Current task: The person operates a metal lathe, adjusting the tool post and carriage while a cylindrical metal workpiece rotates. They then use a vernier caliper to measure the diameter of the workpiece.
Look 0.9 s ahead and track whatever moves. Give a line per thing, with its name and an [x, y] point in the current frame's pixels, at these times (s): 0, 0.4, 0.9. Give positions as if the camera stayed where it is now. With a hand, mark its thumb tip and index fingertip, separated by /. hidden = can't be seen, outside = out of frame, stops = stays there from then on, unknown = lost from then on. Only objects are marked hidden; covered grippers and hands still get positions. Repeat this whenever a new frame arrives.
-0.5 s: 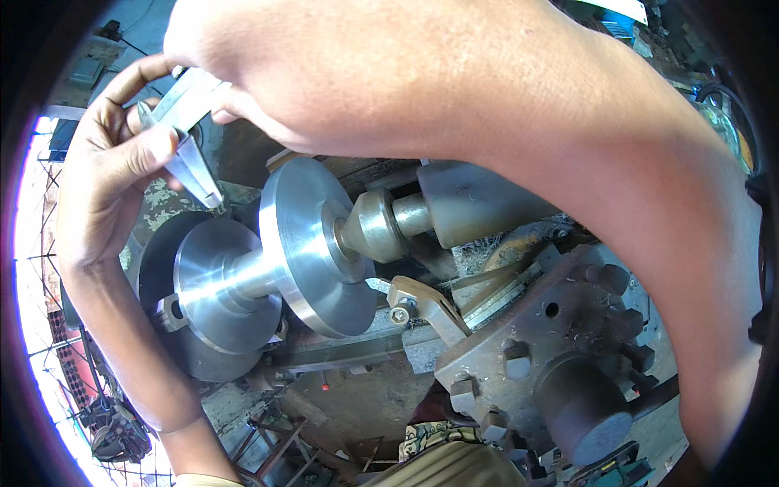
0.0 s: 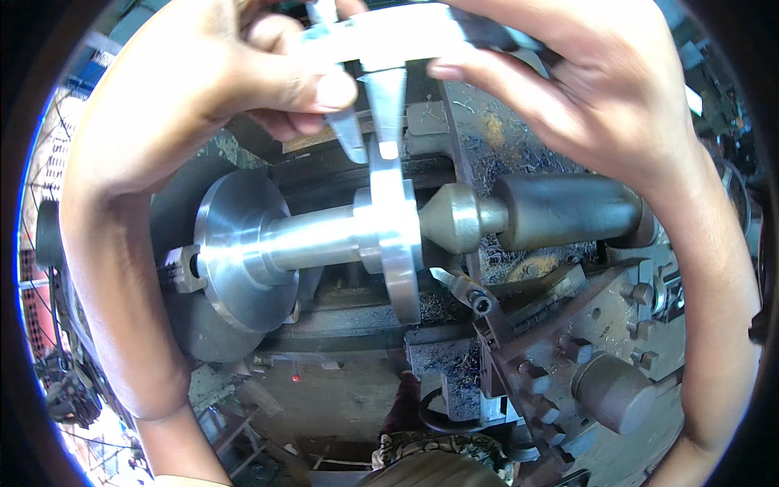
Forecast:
steel vernier caliper: [392, 40] [412, 74] [413, 88]
left hand: [356, 100]/[338, 32] [365, 124]/[353, 52] [365, 133]/[358, 60]
right hand: [455, 56]/[481, 15] [494, 91]/[471, 32] [489, 106]/[461, 49]

